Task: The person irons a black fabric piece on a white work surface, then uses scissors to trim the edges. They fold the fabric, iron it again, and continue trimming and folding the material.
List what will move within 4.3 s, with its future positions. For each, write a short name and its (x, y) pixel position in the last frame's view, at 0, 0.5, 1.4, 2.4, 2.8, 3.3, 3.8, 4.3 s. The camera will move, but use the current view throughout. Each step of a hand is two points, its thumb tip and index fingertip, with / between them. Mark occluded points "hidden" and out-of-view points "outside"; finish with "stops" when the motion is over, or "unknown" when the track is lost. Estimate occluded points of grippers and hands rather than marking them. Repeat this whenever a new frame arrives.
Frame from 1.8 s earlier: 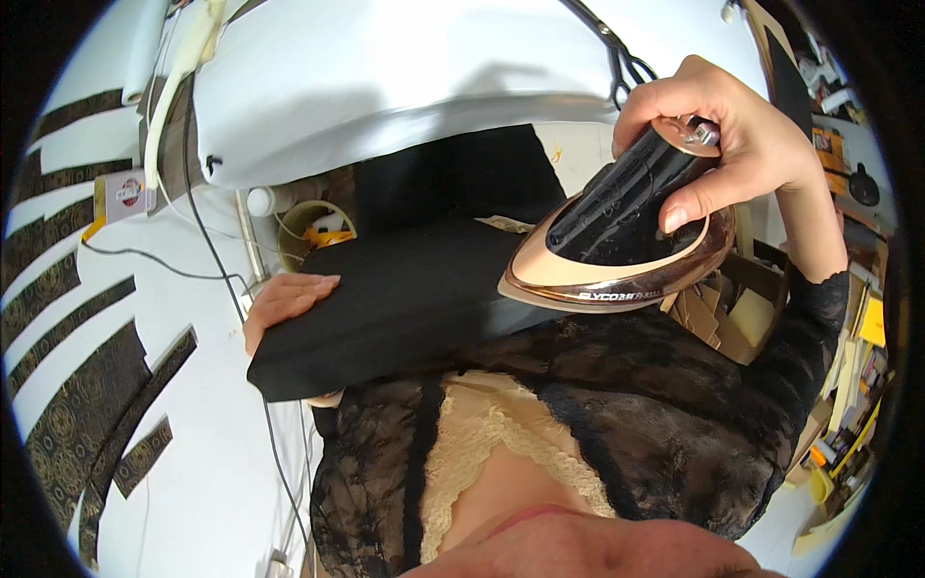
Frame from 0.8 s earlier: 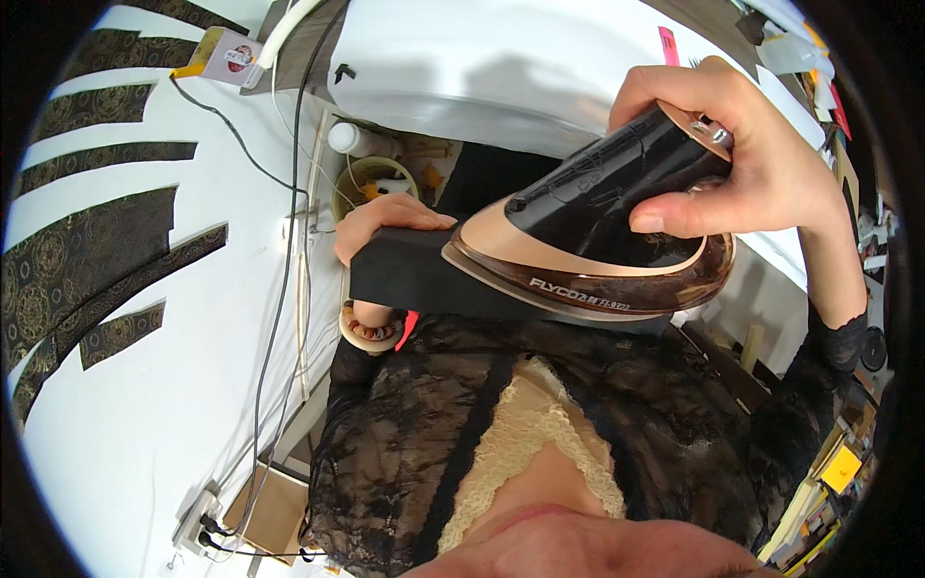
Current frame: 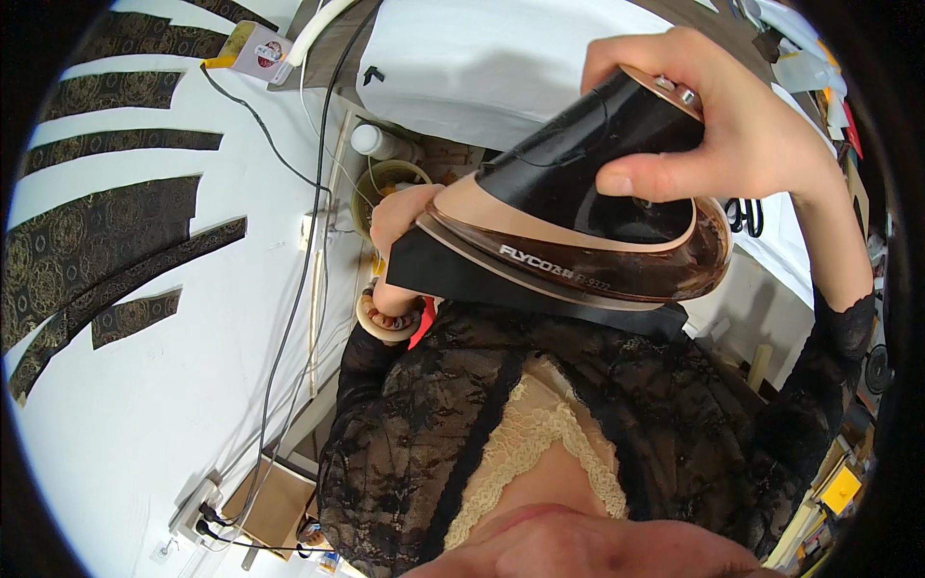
black and copper iron: (578, 210) (571, 191) (757, 199) outside stops
board covered in black fabric: (477, 289) (504, 295) (501, 233) (433, 59) (561, 27) (374, 29) (475, 36) outside
black tailor's scissors: (743, 212) (743, 212) (743, 212) (743, 212) (743, 212) (760, 167) (758, 170) (800, 181)
left hand: (467, 227)/(451, 196) (470, 223)/(454, 188) (399, 191)/(382, 180) (281, 74)/(310, 63) (361, 45)/outside (349, 93)/(348, 56) (391, 113)/(434, 57) (489, 67)/(478, 11)
right hand: (609, 181)/(613, 120) (583, 169)/(683, 114) (793, 206)/(793, 161) outside (660, 11)/outside (742, 207)/(754, 190) (741, 219)/(759, 200) (758, 235)/(776, 219)

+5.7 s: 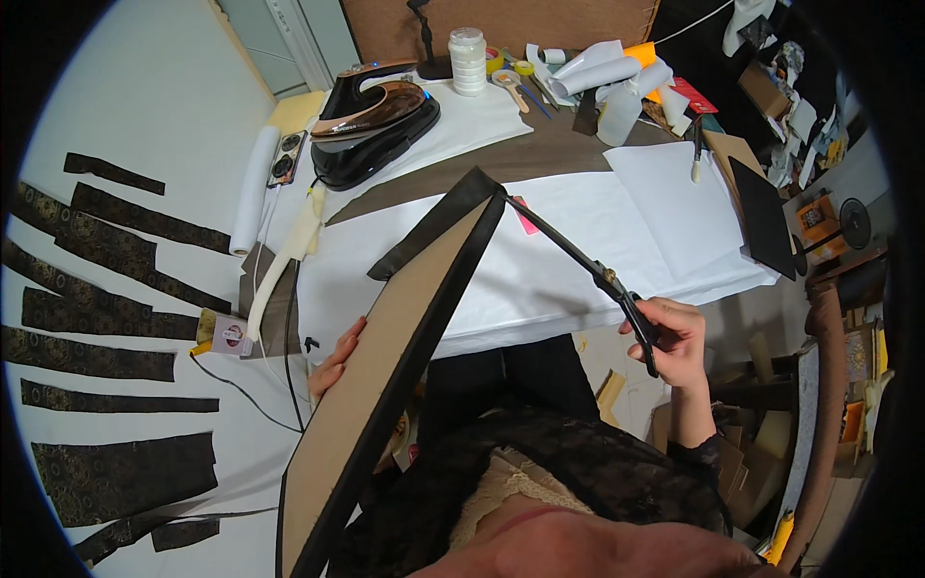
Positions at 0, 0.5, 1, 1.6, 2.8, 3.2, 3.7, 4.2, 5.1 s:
board covered in black fabric: (383, 368) (393, 370) (393, 371) (384, 372) (402, 408) (400, 409) (400, 409) (398, 407) (412, 411)
black tailor's scissors: (607, 279) (606, 279) (605, 279) (610, 284) (627, 284) (625, 283) (623, 283) (640, 266) (611, 281)
left hand: (356, 384)/(352, 351) (347, 392)/(342, 371) (347, 397)/(341, 372) (343, 391)/(341, 365) (336, 409)/(322, 400) (338, 408)/(320, 400) (335, 411)/(320, 402) (336, 410)/(319, 401) (329, 422)/(329, 404)
right hand: (624, 354)/(630, 301) (623, 354)/(629, 303) (623, 350)/(628, 303) (626, 356)/(629, 307) (664, 348)/(660, 292) (663, 345)/(659, 293) (657, 346)/(654, 292) (662, 344)/(664, 286) (647, 349)/(644, 294)

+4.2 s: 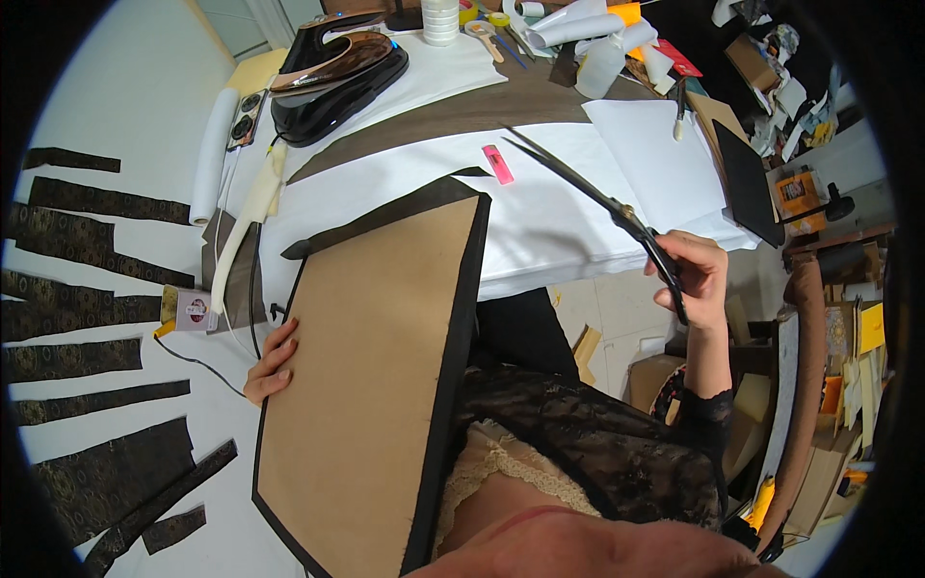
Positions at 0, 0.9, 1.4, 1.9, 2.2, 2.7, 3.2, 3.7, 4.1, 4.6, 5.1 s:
board covered in black fabric: (370, 373) (385, 377) (386, 376) (365, 331) (392, 269) (241, 247) (257, 350) (288, 355) (296, 358) (290, 366) (284, 373)
black tailor's scissors: (626, 218) (595, 233) (597, 223) (533, 142) (588, 142) (545, 185) (530, 207) (507, 206) stops
left hand: (306, 381)/(287, 374) (300, 395)/(298, 376) (301, 395)/(298, 378) (251, 287)/(224, 254) (356, 339)/(343, 254) (338, 292)/(311, 274) (319, 354)/(297, 342) (321, 361)/(299, 351) (319, 365)/(295, 356) stops
right hand: (650, 302)/(651, 240) (632, 307)/(629, 248) (631, 293)/(628, 243) (494, 196)/(513, 188) (503, 187)/(530, 185) (511, 250)/(530, 231) (545, 280)/(555, 248) (528, 269)/(533, 247) (535, 267)/(528, 243) stops

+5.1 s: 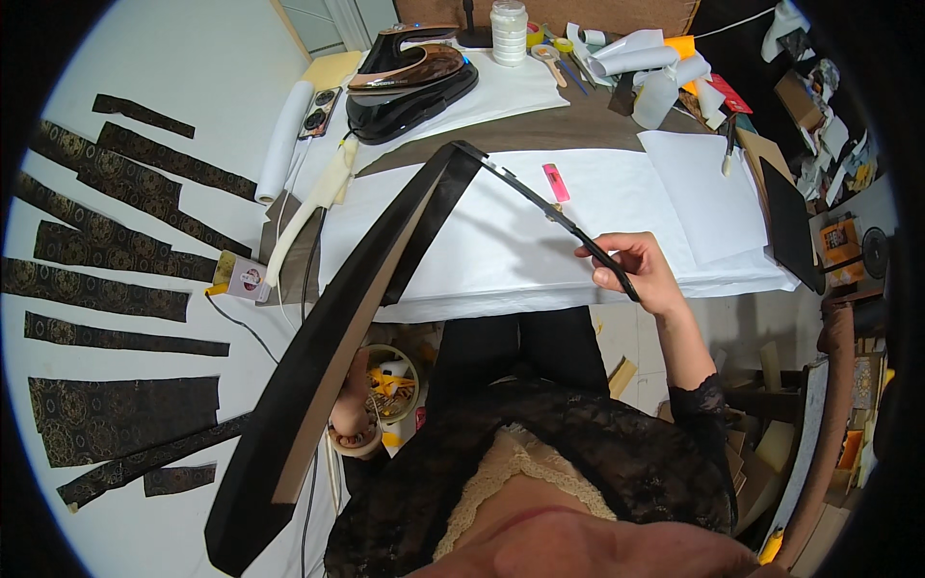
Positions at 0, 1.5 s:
board covered in black fabric: (330, 347) (310, 345)
black tailor's scissors: (561, 218) (521, 219)
left hand: (361, 349)/(342, 337) (380, 346)/(355, 333)
right hand: (589, 276)/(581, 253) (539, 284)/(534, 262)

